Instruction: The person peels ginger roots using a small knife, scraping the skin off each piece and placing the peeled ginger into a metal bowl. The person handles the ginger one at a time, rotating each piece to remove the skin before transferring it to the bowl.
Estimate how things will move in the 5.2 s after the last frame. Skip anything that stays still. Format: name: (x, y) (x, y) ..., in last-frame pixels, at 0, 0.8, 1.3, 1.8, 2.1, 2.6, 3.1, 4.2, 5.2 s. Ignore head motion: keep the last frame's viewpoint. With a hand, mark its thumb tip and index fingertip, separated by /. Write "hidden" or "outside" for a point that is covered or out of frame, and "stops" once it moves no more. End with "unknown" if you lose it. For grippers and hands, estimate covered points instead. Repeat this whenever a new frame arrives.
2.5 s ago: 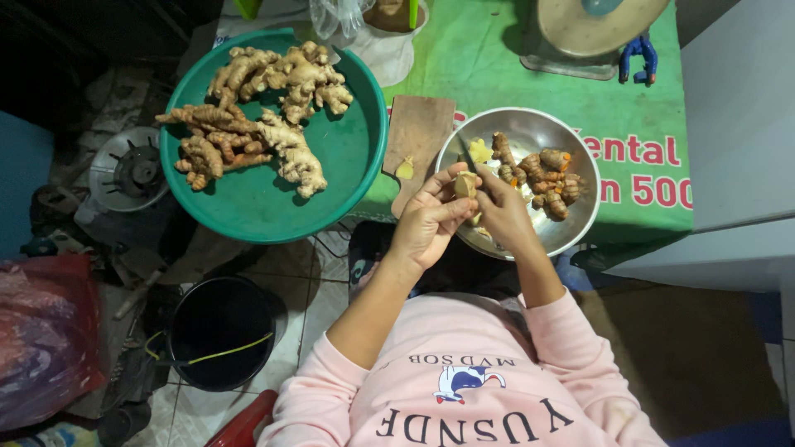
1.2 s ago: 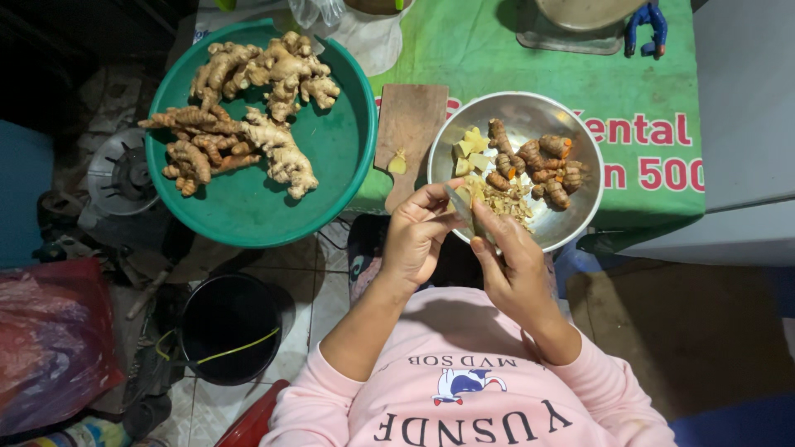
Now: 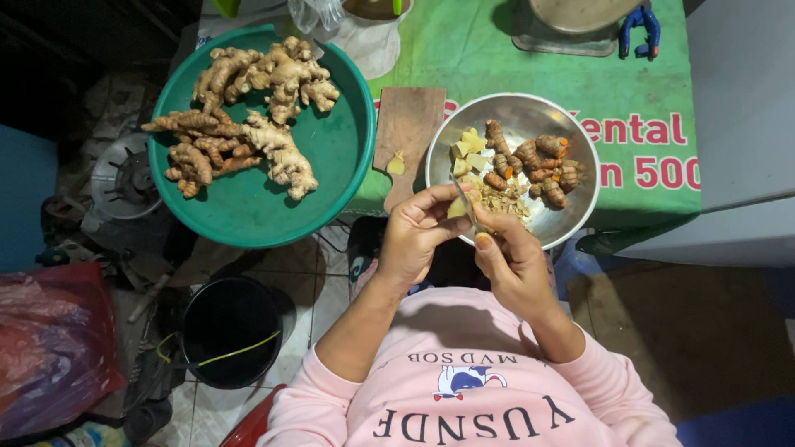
small ginger piece: (460, 207) (463, 207) (470, 194) (466, 192) (465, 194) (466, 200) (468, 201) (461, 196) (460, 193)
small knife: (476, 223) (480, 226) (503, 216) (473, 222) (475, 221) (481, 222) (481, 219) (480, 219) (473, 222)
left hand: (466, 224)/(465, 187) (469, 229)/(470, 194) (455, 203)/(464, 174) (452, 214)/(459, 176) (459, 214)/(463, 180) (468, 216)/(467, 183) (461, 207)/(462, 180) (454, 209)/(454, 176) (457, 212)/(452, 180)
right hand: (480, 240)/(474, 212) (489, 234)/(482, 211) (504, 223)/(500, 184) (477, 239)/(474, 201) (479, 239)/(473, 205) (482, 233)/(477, 206) (491, 221)/(477, 203) (483, 231)/(481, 194) (473, 236)/(470, 202)

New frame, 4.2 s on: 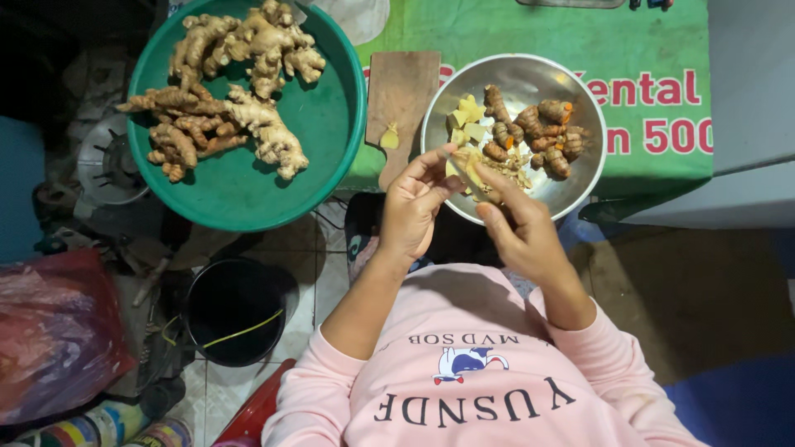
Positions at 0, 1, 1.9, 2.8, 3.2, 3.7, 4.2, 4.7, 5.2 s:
small knife: (482, 195) (474, 199) (505, 175) (477, 196) (479, 197) (495, 190) (510, 176) (471, 194) (473, 193)
right hand: (484, 208)/(482, 168) (474, 213)/(470, 178) (509, 180)/(500, 150) (474, 212)/(468, 176) (475, 201)/(469, 174) (508, 182)/(488, 160) (507, 180)/(505, 158) (472, 213)/(472, 172) (473, 209)/(471, 178)

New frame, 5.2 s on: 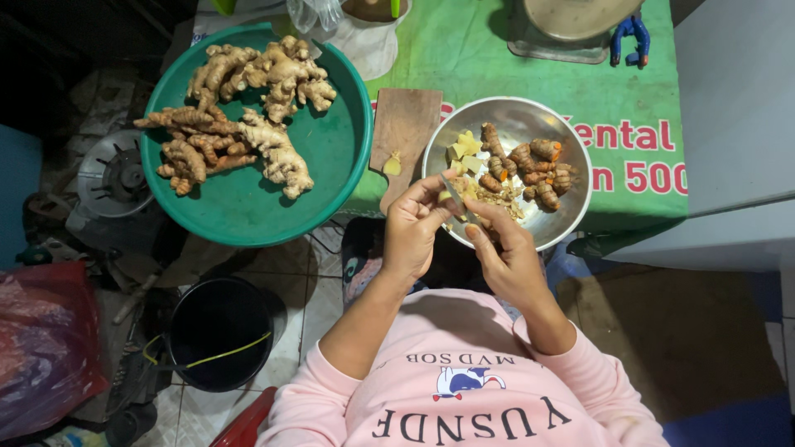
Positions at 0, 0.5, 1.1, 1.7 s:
small ginger piece: (450, 195) (453, 197) (466, 208) (460, 199)
small knife: (470, 216) (474, 217) (483, 215) (502, 214)
left hand: (454, 206)/(453, 173) (456, 204)/(456, 175) (463, 209)/(465, 185) (455, 208)/(455, 182)
right hand: (470, 231)/(468, 203) (476, 233)/(470, 199) (482, 220)/(481, 188) (493, 218)/(498, 188)

